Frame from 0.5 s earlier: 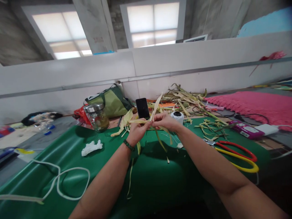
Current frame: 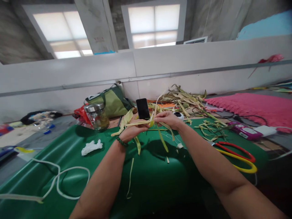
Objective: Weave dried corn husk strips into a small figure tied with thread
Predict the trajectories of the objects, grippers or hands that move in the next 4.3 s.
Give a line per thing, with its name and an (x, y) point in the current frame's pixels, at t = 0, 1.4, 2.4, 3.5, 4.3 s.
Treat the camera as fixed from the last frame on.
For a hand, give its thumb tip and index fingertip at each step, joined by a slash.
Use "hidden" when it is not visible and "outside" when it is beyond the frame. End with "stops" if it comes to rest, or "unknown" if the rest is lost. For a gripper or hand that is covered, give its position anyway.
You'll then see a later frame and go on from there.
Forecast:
woven corn husk strips: (152, 122) (150, 126) (147, 121) (144, 120) (149, 122)
left hand: (150, 126)/(149, 123) (155, 124)/(153, 132) (148, 120)/(146, 122) (148, 119)/(146, 120) (154, 122)/(154, 125)
right hand: (153, 121)/(154, 121) (150, 126)/(150, 120) (150, 121)/(153, 124) (145, 121)/(149, 127) (149, 115)/(156, 124)

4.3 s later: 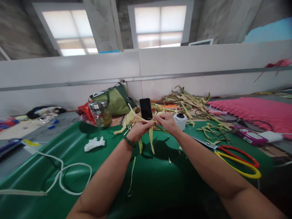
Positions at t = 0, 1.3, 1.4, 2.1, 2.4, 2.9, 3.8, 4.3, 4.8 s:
left hand: (157, 122)/(157, 125) (146, 115)/(145, 122) (150, 118)/(151, 123) (154, 118)/(152, 122) (156, 119)/(151, 123) (158, 123)/(155, 128) (156, 122)/(152, 129) (155, 122)/(154, 123) (151, 118)/(151, 120)
right hand: (153, 115)/(159, 124) (154, 116)/(156, 121) (153, 115)/(156, 119) (149, 121)/(150, 123) (153, 117)/(155, 121) (155, 114)/(158, 117) (154, 118)/(155, 119) (151, 121)/(151, 121) (151, 123)/(149, 124)

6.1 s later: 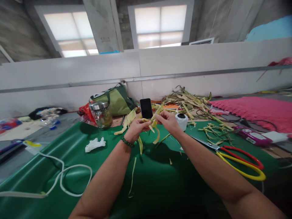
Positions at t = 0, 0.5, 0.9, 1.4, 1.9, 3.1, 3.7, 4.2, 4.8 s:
woven corn husk strips: (152, 120) (148, 120) (149, 122) (150, 119) (149, 120) (149, 120) (150, 120) (151, 119) (155, 127)
left hand: (154, 122)/(151, 123) (149, 120)/(148, 120) (154, 126)/(152, 128) (154, 118)/(150, 127) (157, 120)/(153, 125) (153, 122)/(150, 128) (151, 124)/(149, 131) (153, 124)/(151, 131) unknown
right hand: (154, 116)/(159, 120) (153, 128)/(149, 126) (151, 123)/(154, 125) (150, 124)/(150, 125) (153, 121)/(150, 122) (153, 121)/(155, 127) (152, 124)/(156, 128) (151, 121)/(152, 122) (152, 121)/(151, 124)

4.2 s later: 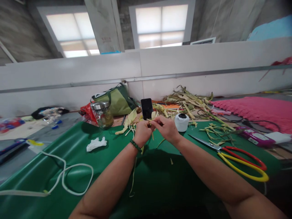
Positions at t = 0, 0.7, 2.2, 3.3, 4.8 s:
woven corn husk strips: (151, 119) (156, 127) (150, 119) (155, 122) (155, 121)
right hand: (152, 121)/(153, 122) (153, 121)/(151, 123) (156, 118)/(161, 125) (157, 112)/(160, 120) (156, 117)/(158, 122)

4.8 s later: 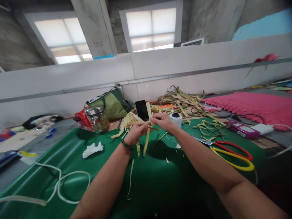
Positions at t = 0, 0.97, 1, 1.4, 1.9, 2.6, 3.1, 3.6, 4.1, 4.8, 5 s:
woven corn husk strips: (149, 122) (152, 123) (152, 123) (153, 121) (151, 120) (149, 121) (147, 124) (143, 120) (143, 123) (142, 120) (144, 121)
left hand: (153, 123)/(153, 127) (150, 120)/(147, 123) (150, 120)/(147, 123) (149, 120)/(145, 123) (148, 118)/(146, 121) (139, 116)/(141, 116) (153, 128)/(153, 127) (147, 120)/(147, 118) (148, 124)/(145, 123) (141, 116)/(144, 119) (146, 120)/(145, 119)
right hand: (149, 119)/(153, 123) (149, 123)/(151, 123) (149, 123)/(151, 123) (152, 122)/(154, 122) (149, 120)/(152, 122) (150, 122)/(151, 118) (151, 124)/(145, 117) (147, 123)/(147, 124) (149, 123)/(148, 124) (150, 117)/(154, 124) (141, 128)/(144, 133)

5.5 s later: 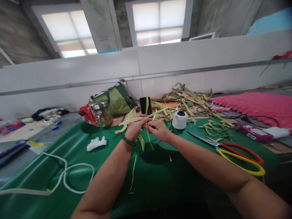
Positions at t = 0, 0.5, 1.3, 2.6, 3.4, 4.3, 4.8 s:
woven corn husk strips: (146, 118) (151, 120) (156, 121) (155, 119) (151, 120) (154, 117) (154, 118)
left hand: (151, 118)/(148, 117) (156, 124)/(156, 124) (161, 127)/(160, 123) (157, 120)/(155, 120) (152, 120)/(150, 120) (152, 115)/(151, 115) unknown
right hand: (145, 126)/(151, 133) (151, 116)/(154, 123) (153, 115)/(156, 120) (153, 115)/(153, 117) (154, 122)/(157, 125) (152, 116)/(155, 117) (151, 117)/(155, 121)

